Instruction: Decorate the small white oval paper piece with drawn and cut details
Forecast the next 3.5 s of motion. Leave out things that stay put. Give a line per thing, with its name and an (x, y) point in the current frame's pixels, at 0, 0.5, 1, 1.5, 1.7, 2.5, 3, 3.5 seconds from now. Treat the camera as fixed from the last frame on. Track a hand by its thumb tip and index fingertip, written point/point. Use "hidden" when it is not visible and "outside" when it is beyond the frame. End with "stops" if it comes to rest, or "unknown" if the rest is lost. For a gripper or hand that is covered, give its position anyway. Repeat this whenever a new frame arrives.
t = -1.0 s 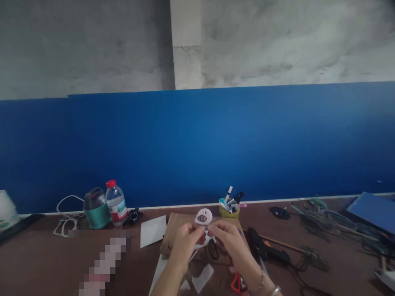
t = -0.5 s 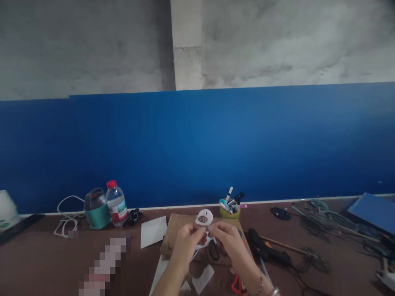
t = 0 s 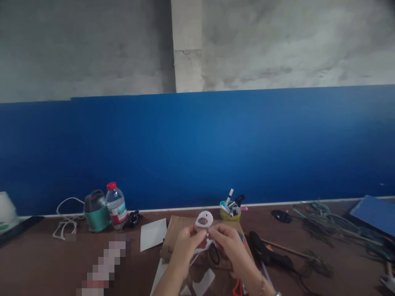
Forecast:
small white oval paper piece: (204, 220) (205, 217) (206, 216) (205, 217) (205, 218) (204, 223) (194, 225) (186, 215)
black-handled scissors: (215, 250) (215, 250) (215, 250) (215, 250) (215, 250) (215, 250) (215, 250) (216, 237)
left hand: (208, 232)/(208, 232) (202, 225)/(200, 223) (207, 229)/(204, 232) (202, 230)/(202, 237) (204, 232)/(204, 238) (203, 234)/(204, 241) (195, 222)/(193, 227) (190, 217)/(187, 216)
right hand: (209, 228)/(211, 239) (210, 228)/(211, 236) (210, 227)/(210, 238) (210, 232)/(208, 231) (210, 233)/(206, 231) (214, 232)/(210, 235) (213, 233)/(206, 229) (224, 247)/(219, 238)

